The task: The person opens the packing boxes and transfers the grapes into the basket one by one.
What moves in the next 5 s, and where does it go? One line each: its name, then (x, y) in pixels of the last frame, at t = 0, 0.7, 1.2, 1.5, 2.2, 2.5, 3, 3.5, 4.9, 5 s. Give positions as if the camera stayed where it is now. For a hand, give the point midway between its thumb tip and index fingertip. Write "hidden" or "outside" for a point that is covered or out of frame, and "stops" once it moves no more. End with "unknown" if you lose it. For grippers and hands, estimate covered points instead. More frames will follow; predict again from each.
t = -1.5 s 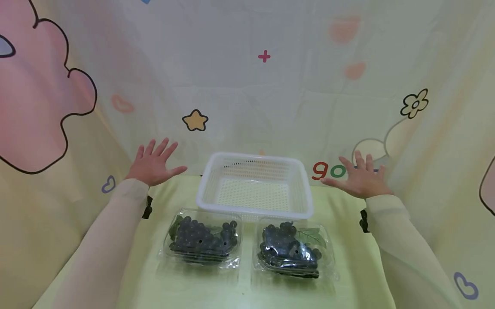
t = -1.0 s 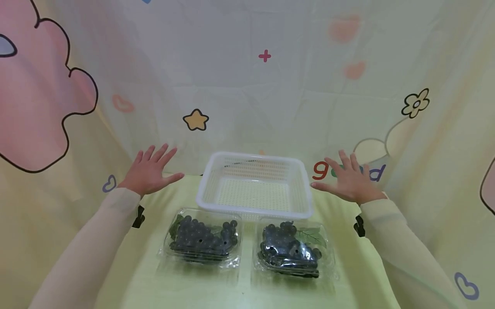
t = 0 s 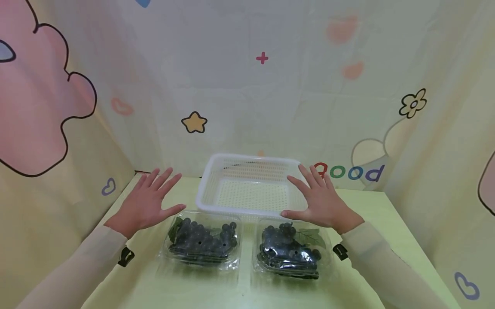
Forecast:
left hand: (188, 189) (186, 207) (180, 210) (176, 213) (174, 220) (176, 223) (177, 227) stops
right hand: (286, 192) (253, 215) (233, 228) (222, 236) (202, 245) (200, 247) (199, 246) (194, 247) (174, 242) (173, 242)

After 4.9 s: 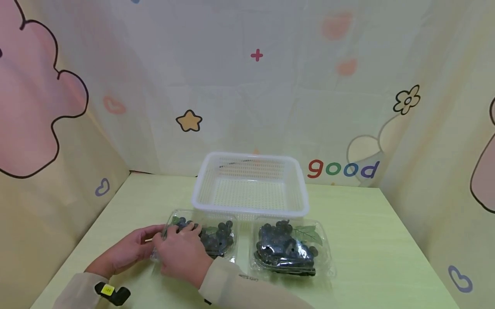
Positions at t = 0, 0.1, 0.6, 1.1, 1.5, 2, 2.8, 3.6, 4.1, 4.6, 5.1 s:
clear plastic clamshell box: (196, 241) (197, 241) (197, 241) (197, 241) (196, 240) (196, 240) (196, 239) (195, 240) (191, 241) (177, 237) (170, 232)
bunch of dark grapes: (198, 239) (198, 239) (199, 238) (200, 238) (198, 238) (196, 239) (195, 238) (195, 240) (191, 243) (176, 239) (169, 234)
left hand: (174, 230) (173, 230) (173, 232) (172, 234) (174, 232) (175, 232) (175, 230) (173, 229) (169, 234) (159, 221) (157, 210)
right hand: (170, 242) (169, 241) (168, 248) (168, 245) (176, 241) (202, 242) (216, 247) (217, 245) (215, 235) (200, 226) (190, 215)

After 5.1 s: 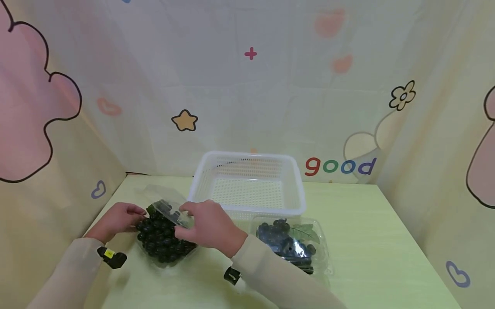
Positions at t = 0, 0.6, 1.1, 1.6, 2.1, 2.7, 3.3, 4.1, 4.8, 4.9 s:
clear plastic clamshell box: (166, 233) (163, 230) (163, 231) (156, 224) (154, 220) (149, 228) (143, 243) (143, 253) (151, 248) (151, 248)
bunch of dark grapes: (165, 235) (161, 231) (161, 232) (152, 225) (148, 221) (134, 228) (121, 241) (119, 248) (125, 242) (126, 242)
left hand: (154, 211) (147, 200) (143, 227) (139, 216) (136, 210) (126, 213) (113, 222) (112, 224) (118, 221) (117, 220)
right hand: (186, 216) (178, 202) (179, 208) (183, 199) (187, 196) (193, 219) (191, 241) (195, 263) (203, 256) (204, 257)

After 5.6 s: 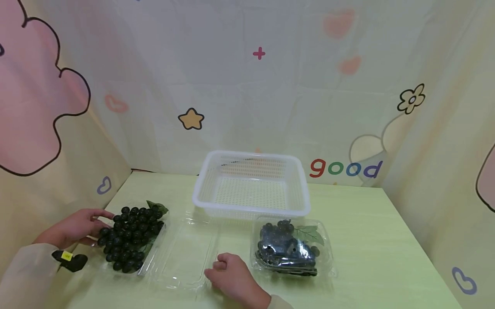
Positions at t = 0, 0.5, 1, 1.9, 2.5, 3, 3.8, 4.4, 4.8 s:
clear plastic clamshell box: (156, 246) (156, 245) (156, 245) (160, 247) (174, 251) (185, 254) (189, 255) stops
bunch of dark grapes: (131, 238) (131, 237) (131, 237) (135, 239) (149, 241) (159, 243) (164, 244) stops
left hand: (122, 217) (122, 218) (120, 219) (126, 219) (138, 222) (146, 225) (150, 226) stops
right hand: (217, 255) (190, 237) (170, 236) (176, 229) (188, 232) (197, 235) (200, 240) (187, 224) (174, 225)

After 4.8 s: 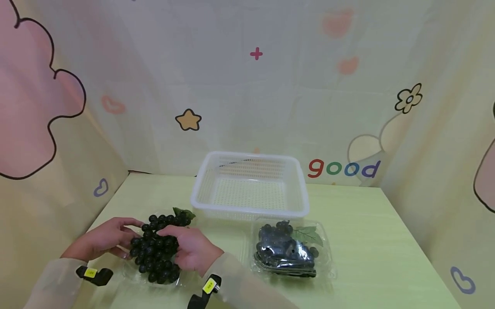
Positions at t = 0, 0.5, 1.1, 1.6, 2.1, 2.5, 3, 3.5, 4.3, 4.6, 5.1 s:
bunch of dark grapes: (161, 246) (161, 246) (159, 246) (159, 245) (159, 244) (158, 243) (157, 242) (158, 240) (154, 228) (158, 222) (170, 207)
right hand: (172, 227) (166, 230) (167, 227) (164, 225) (172, 224) (172, 223) (168, 224) (169, 221) (155, 210) (161, 202) (173, 189)

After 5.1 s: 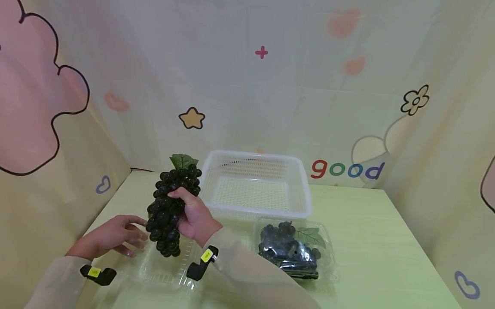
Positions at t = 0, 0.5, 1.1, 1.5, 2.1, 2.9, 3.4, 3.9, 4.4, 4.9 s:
bunch of dark grapes: (172, 206) (187, 189) (215, 165) (225, 158) (234, 173) (232, 181) (227, 183) stops
left hand: (156, 226) (156, 226) (156, 225) (156, 226) (156, 226) (156, 225) (156, 226) (156, 226) (155, 225) (155, 213)
right hand: (175, 188) (189, 173) (216, 150) (226, 144) (232, 163) (230, 171) (232, 174) (239, 172) (241, 166) (252, 173)

